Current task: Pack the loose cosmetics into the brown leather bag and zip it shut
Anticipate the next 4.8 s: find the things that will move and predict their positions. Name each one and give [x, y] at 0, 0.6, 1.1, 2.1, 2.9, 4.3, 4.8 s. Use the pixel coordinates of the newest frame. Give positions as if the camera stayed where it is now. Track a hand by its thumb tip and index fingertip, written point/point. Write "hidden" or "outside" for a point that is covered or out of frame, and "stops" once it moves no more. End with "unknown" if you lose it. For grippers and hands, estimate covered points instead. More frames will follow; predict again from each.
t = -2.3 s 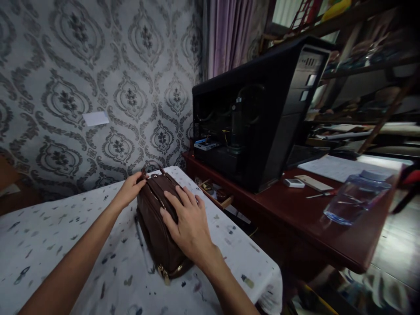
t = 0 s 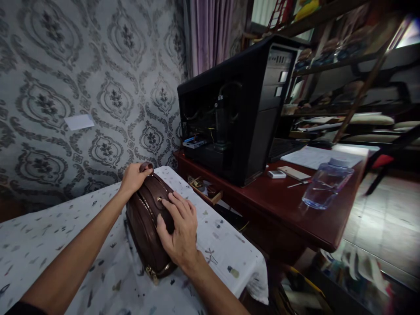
left hand: [152, 169]/[148, 173] [146, 176]/[146, 173] [132, 179]/[127, 185] [158, 173]/[152, 178] [159, 173]/[153, 179] [137, 183]/[139, 187] [145, 183]/[144, 184]
right hand: [163, 215]/[160, 202] [164, 215]/[160, 200] [161, 216]/[161, 201] [162, 216]/[159, 203] [162, 216]/[160, 202] [154, 227]/[154, 206] [156, 227]/[155, 206]

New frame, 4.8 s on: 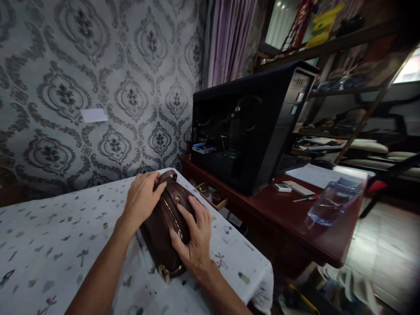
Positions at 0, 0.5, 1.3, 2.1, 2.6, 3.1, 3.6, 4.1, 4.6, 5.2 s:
left hand: [164, 182]/[162, 182] [173, 180]/[176, 181] [180, 180]/[179, 185] [158, 184]/[153, 189] [161, 190]/[150, 195] [178, 183]/[178, 182] [178, 179]/[178, 180] [183, 183]/[180, 189] [167, 190]/[160, 196] [169, 194]/[161, 201]
right hand: [176, 226]/[177, 205] [180, 224]/[181, 207] [180, 224]/[181, 207] [180, 223]/[179, 206] [180, 222]/[179, 205] [186, 219]/[187, 206] [183, 222]/[183, 209] [183, 222]/[183, 207] [187, 221]/[184, 212] [184, 221]/[181, 211]

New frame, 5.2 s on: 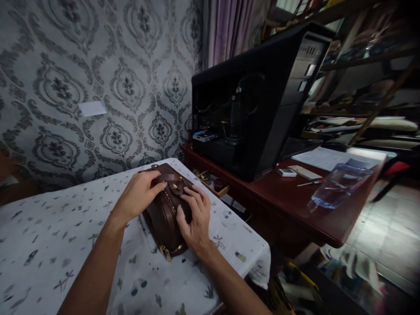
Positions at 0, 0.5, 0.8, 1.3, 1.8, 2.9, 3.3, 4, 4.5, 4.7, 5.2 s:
left hand: [166, 182]/[158, 189] [171, 188]/[167, 193] [191, 223]/[196, 214] [192, 223]/[196, 217] [191, 223]/[196, 216] [165, 179]/[163, 185] [166, 178]/[162, 187] [171, 184]/[170, 188] [187, 177]/[185, 181] [188, 176]/[185, 179] [196, 184]/[193, 190]
right hand: [181, 206]/[178, 198] [195, 201]/[187, 191] [191, 194]/[191, 182] [179, 166]/[171, 170] [181, 171]/[172, 173] [188, 209]/[198, 187] [192, 210]/[198, 187] [190, 211]/[200, 186] stops

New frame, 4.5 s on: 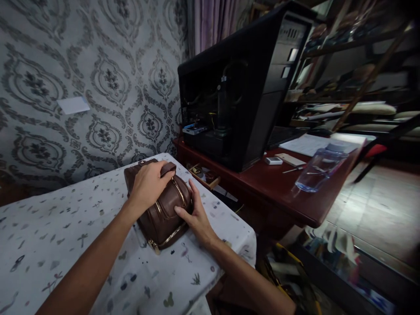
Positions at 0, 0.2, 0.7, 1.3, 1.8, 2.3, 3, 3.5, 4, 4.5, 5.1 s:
brown leather bag: [158, 204] [159, 203] [159, 203] [157, 202] [157, 202] [157, 202] [158, 200] [158, 197] stops
left hand: [172, 171]/[170, 175] [172, 170]/[171, 174] [180, 177]/[178, 184] [158, 181]/[146, 190] [155, 185]/[146, 195] [163, 193]/[150, 204] [166, 211]/[170, 206] [169, 238]/[180, 221] stops
right hand: [176, 206]/[188, 179] [175, 206]/[188, 179] [176, 207]/[185, 181] [179, 209]/[169, 199] [170, 215]/[164, 204] [175, 215]/[170, 202] [178, 211]/[184, 191] [186, 194]/[178, 187] [187, 180]/[180, 186] [192, 187]/[185, 190] [188, 191]/[184, 202]

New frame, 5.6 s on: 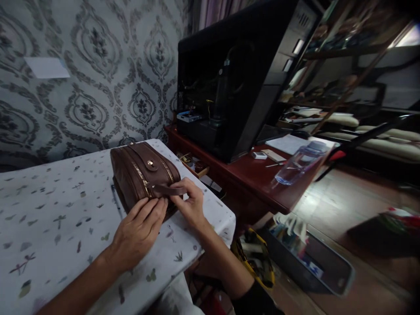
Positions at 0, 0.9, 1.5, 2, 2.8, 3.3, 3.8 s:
left hand: [157, 220]/[168, 204] [150, 177]/[151, 177] [147, 183]/[153, 183] [150, 200]/[159, 195] [152, 207]/[159, 201] [154, 219]/[161, 209] [155, 219]/[162, 207]
right hand: [170, 188]/[171, 193] [165, 191]/[168, 180] [167, 190]/[174, 175] [165, 190]/[173, 176] [165, 190]/[173, 176] [166, 190]/[172, 178] [168, 208]/[167, 215]

